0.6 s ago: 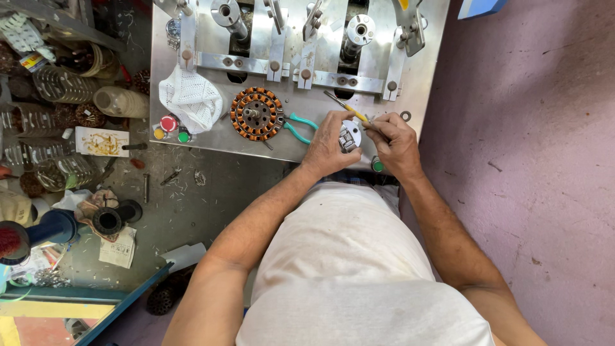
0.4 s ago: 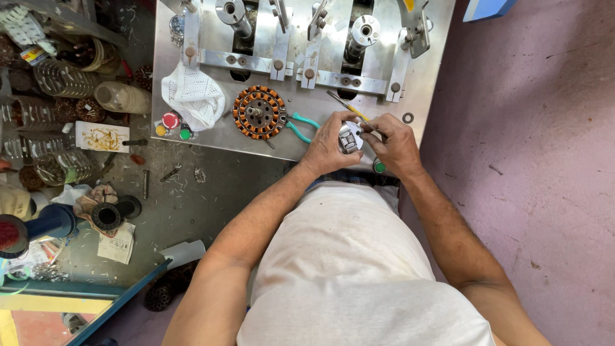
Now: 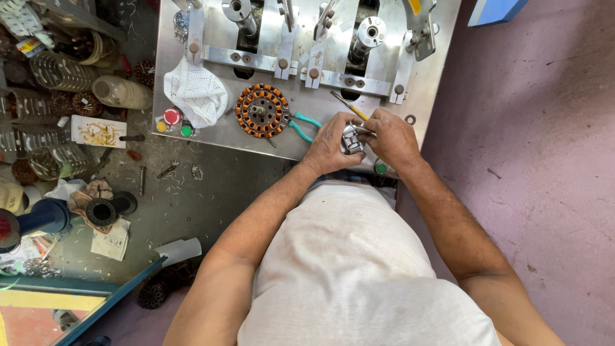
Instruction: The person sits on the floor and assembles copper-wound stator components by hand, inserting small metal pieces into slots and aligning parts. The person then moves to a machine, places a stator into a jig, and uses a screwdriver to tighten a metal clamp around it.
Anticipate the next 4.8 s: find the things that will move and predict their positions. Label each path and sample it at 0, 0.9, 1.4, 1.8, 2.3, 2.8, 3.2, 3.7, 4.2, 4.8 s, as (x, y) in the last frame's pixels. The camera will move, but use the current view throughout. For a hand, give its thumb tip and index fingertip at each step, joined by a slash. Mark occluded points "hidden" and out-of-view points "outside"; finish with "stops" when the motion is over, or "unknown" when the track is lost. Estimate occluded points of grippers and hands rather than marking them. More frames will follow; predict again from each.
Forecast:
small metal hex key tool: (367, 133) (384, 136) (383, 141) (370, 140) (374, 133) (376, 141) (375, 138) (374, 136) (381, 129) (381, 127)
right hand: (363, 139)/(364, 130) (370, 135)/(372, 127) (365, 138)/(369, 132) (356, 137)/(364, 133) (356, 136)/(361, 130) (355, 137)/(366, 135) (357, 135)/(366, 131) (359, 136)/(364, 133) (379, 139)/(377, 117) (385, 135)/(370, 127)

